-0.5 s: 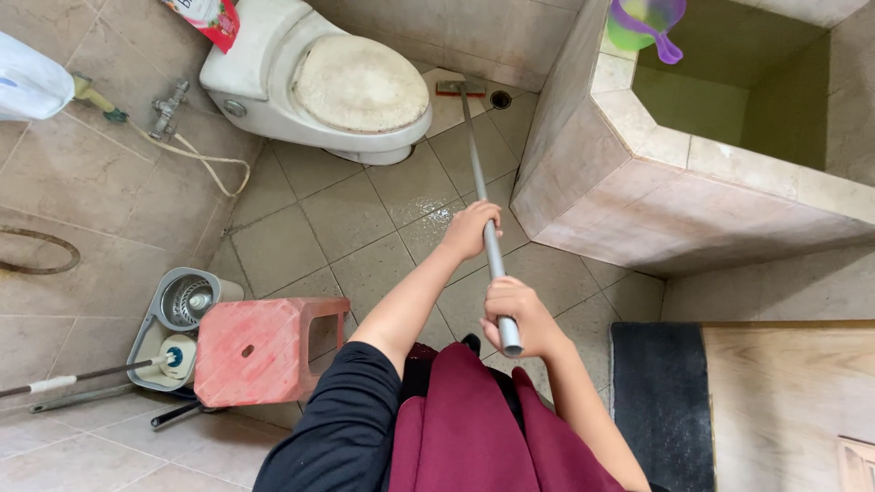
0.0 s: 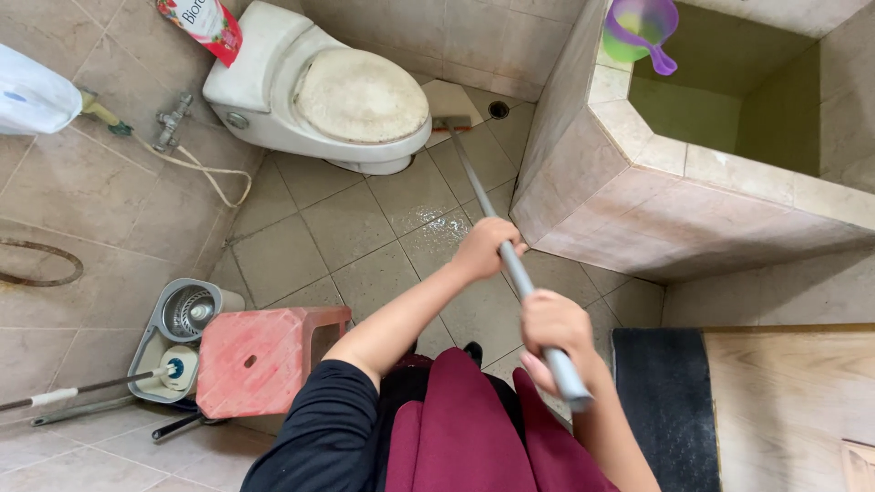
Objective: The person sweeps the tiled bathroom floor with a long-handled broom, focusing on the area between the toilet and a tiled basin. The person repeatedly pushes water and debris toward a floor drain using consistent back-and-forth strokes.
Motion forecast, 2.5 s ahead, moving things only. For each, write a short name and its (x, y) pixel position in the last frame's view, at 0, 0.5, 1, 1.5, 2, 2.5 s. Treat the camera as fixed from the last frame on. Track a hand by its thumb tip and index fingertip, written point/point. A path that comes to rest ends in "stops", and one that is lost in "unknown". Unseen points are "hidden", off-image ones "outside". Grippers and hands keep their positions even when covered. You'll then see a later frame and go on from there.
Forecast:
long-handled floor brush with gray pole: (503, 243) (470, 215) (461, 230) (446, 207) (450, 221) (460, 250)
left hand: (525, 247)/(510, 251) (475, 246)/(481, 229) (493, 253)/(478, 251) (473, 245)/(461, 233) (457, 247)/(456, 244) (482, 261)/(470, 257)
right hand: (517, 354)/(541, 363) (464, 323)/(494, 329) (442, 341)/(471, 351) (434, 281)/(447, 292) (431, 277)/(448, 284) (425, 302)/(449, 302)

